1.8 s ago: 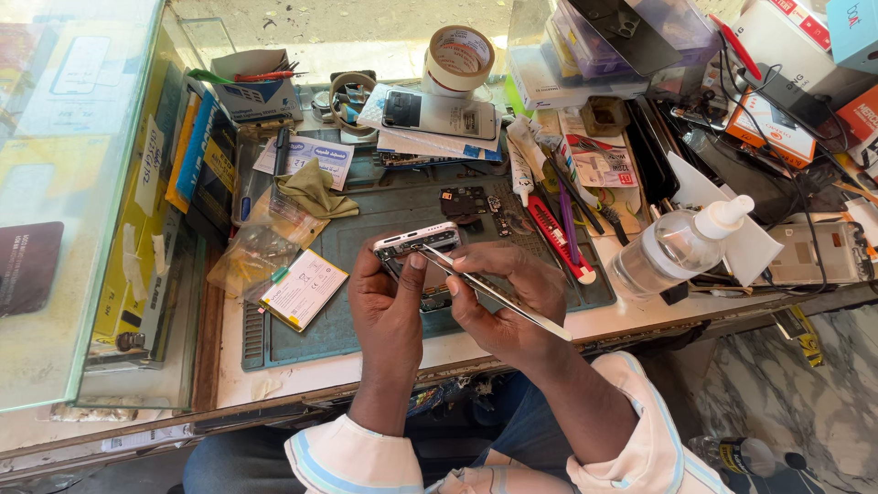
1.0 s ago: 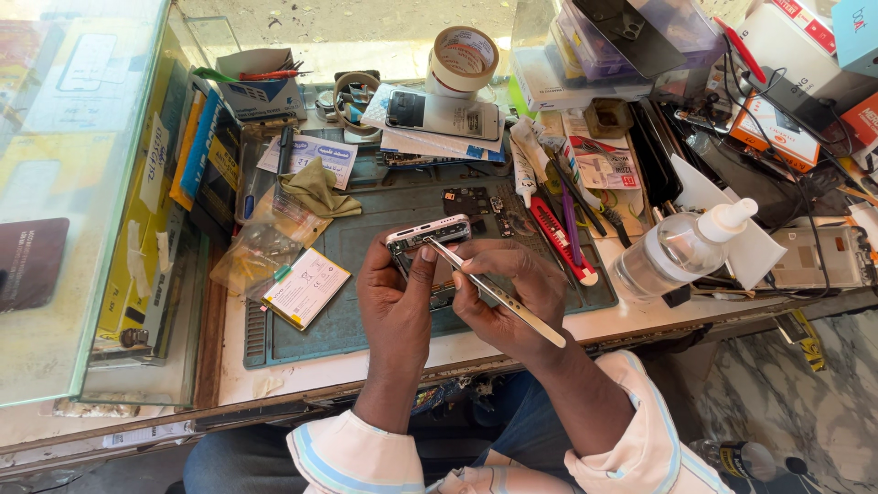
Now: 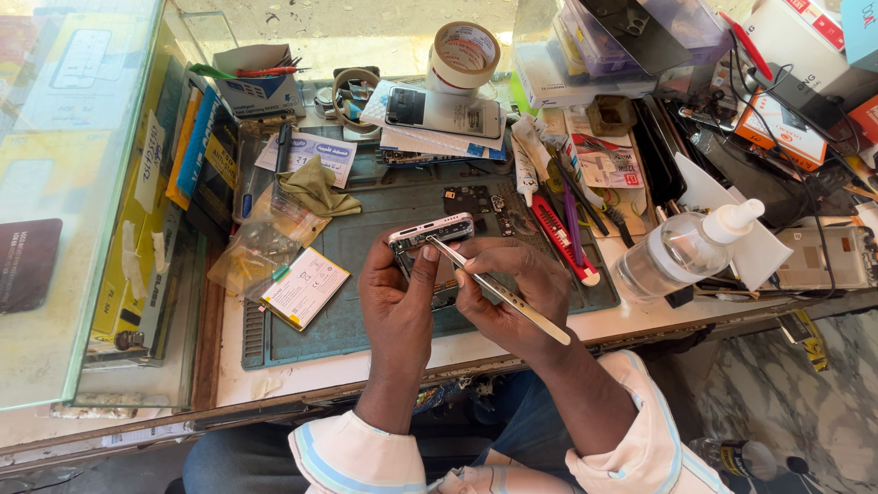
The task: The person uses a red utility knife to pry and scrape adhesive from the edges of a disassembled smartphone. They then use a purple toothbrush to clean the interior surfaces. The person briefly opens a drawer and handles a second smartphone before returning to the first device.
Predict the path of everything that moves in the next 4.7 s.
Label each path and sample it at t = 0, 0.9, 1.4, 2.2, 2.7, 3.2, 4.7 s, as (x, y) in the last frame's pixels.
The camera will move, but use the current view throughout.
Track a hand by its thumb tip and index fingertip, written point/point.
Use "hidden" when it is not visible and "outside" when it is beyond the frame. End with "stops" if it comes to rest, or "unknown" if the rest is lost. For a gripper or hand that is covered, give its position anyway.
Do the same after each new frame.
disassembled smartphone frame: (440, 254) (439, 253) (439, 253) (441, 254) (438, 263) (432, 267) (416, 250)
metal tweezers: (501, 291) (502, 289) (501, 290) (500, 290) (522, 298) (516, 306) (590, 289)
left hand: (432, 249)/(430, 239) (433, 249)/(430, 241) (432, 249)/(431, 240) (435, 248)/(434, 239) (428, 245)/(426, 234) (424, 248)/(421, 240) (417, 211)/(411, 194)
right hand: (458, 275)/(474, 262) (458, 276)/(474, 262) (456, 271)/(471, 261) (457, 273)/(476, 260) (478, 281)/(501, 268) (470, 290)/(493, 278) (546, 286)/(555, 275)

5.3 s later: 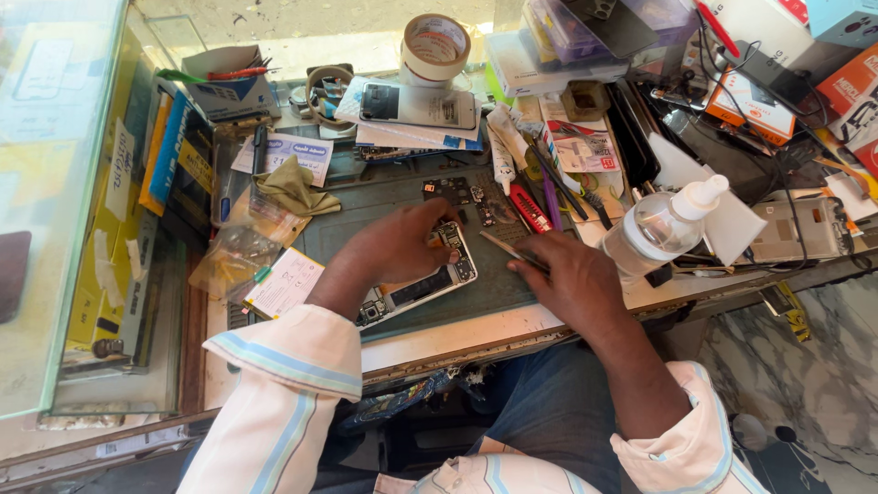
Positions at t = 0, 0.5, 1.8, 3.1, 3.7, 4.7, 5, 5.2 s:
left hand: (456, 256)/(456, 218) (458, 275)/(466, 202) (346, 280)/(357, 260) (346, 285)/(349, 258) (345, 286)/(350, 261) (332, 279)/(334, 260) (342, 288)/(331, 262) (343, 291)/(329, 258)
right hand: (509, 265)/(520, 249) (469, 282)/(462, 276) (496, 269)/(480, 256) (495, 270)/(478, 259) (498, 268)/(485, 263) (483, 308)/(464, 301) (493, 292)/(470, 284) (490, 290)/(477, 276)

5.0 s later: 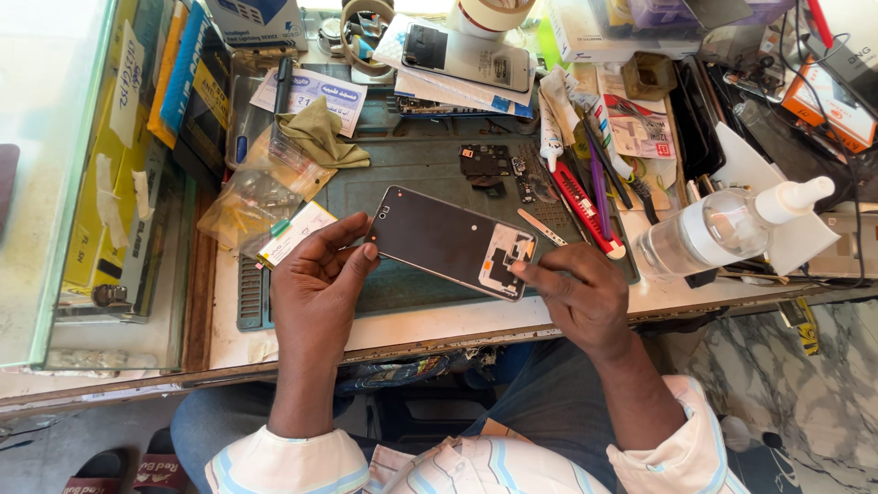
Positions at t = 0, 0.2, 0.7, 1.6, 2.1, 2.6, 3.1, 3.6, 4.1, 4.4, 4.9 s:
disassembled smartphone frame: (451, 244) (451, 239) (444, 240) (439, 259) (439, 257) (443, 257) (443, 257) (443, 257) (444, 258) (433, 280) (424, 304)
red utility knife: (587, 210) (587, 210) (587, 210) (587, 210) (587, 210) (587, 210) (596, 206) (575, 265) (576, 276) (554, 284) (485, 313)
left hand: (371, 249)/(360, 218) (371, 252)/(357, 213) (373, 272)/(353, 215) (384, 301)/(370, 267) (385, 301)/(367, 263) (389, 301)/(374, 271) (389, 304)/(373, 265) (399, 306)/(362, 210) (397, 301)/(380, 225) (418, 330)/(370, 265) (428, 379)/(365, 313)
right hand: (533, 274)/(515, 263) (531, 271)/(522, 255) (502, 293)/(515, 243) (499, 288)/(499, 249) (505, 285)/(506, 248) (579, 212)/(587, 176) (588, 222)/(608, 177) (559, 269)/(564, 235) (557, 277)/(563, 244) (535, 282)/(538, 255) (483, 308)/(474, 270)

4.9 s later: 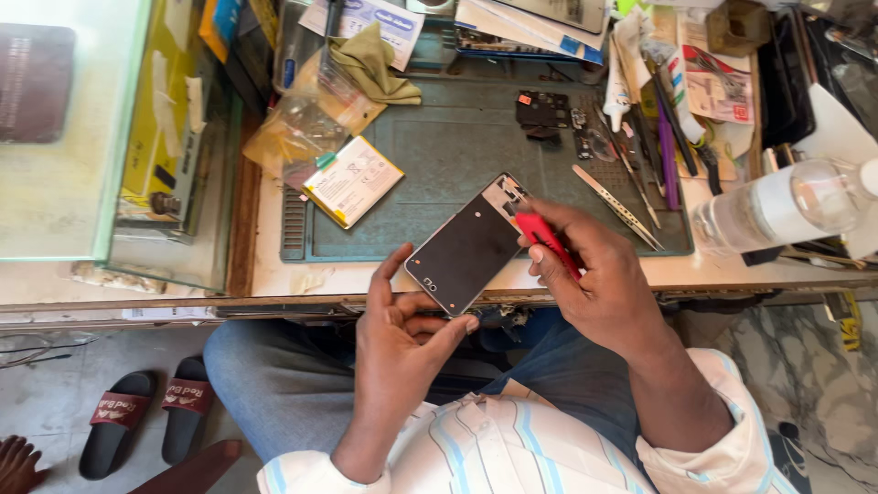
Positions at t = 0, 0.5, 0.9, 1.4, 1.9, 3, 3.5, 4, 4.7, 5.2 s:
red utility knife: (554, 250) (653, 204) (547, 252) (528, 261) (535, 239) (538, 242) (539, 241) (531, 248) (523, 251) (538, 246)
right hand: (536, 252)/(530, 212) (593, 219)/(589, 155) (502, 249)/(494, 207) (486, 258)/(480, 224) (494, 234)/(488, 202) (495, 236)/(489, 207) (493, 235)/(485, 208) (485, 243)/(479, 213) (481, 245)/(474, 214) (494, 234)/(492, 205)

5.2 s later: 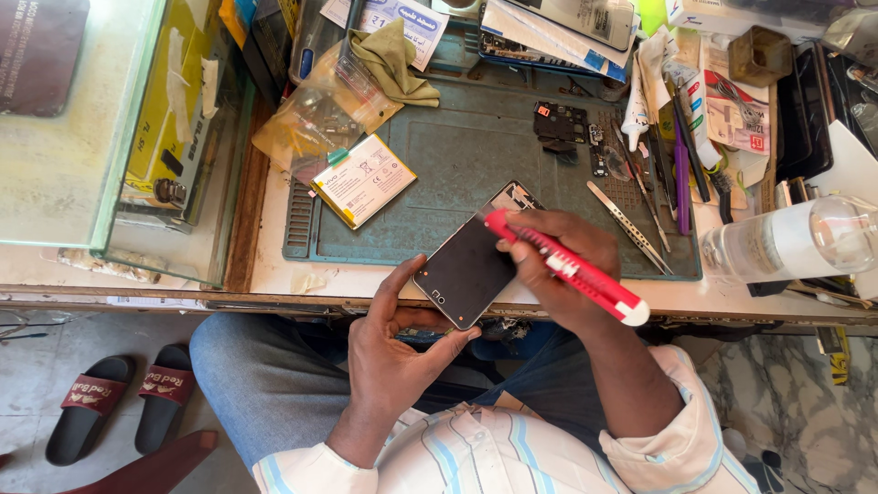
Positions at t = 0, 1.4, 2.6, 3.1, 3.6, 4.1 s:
red utility knife: (564, 266) (517, 168) (526, 182) (526, 179) (562, 227) (536, 254)
right hand: (511, 247)/(511, 218) (462, 221)/(465, 205) (468, 229)/(471, 209) (470, 227)/(470, 209) (502, 216)/(499, 184) (487, 244)/(485, 205)

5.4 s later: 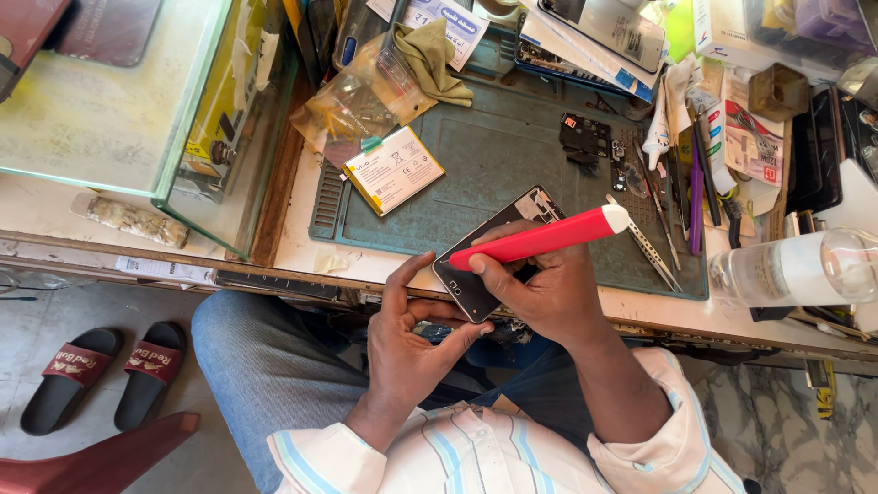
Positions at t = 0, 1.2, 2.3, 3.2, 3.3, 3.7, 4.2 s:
red utility knife: (539, 239) (545, 226) (611, 171) (646, 169) (666, 169) (571, 271) (532, 307)
right hand: (479, 265)/(481, 248) (478, 250)/(480, 241) (549, 193)/(551, 192) (582, 174)/(588, 178) (600, 168)/(604, 167) (517, 274)/(526, 234) (486, 288)/(490, 254)

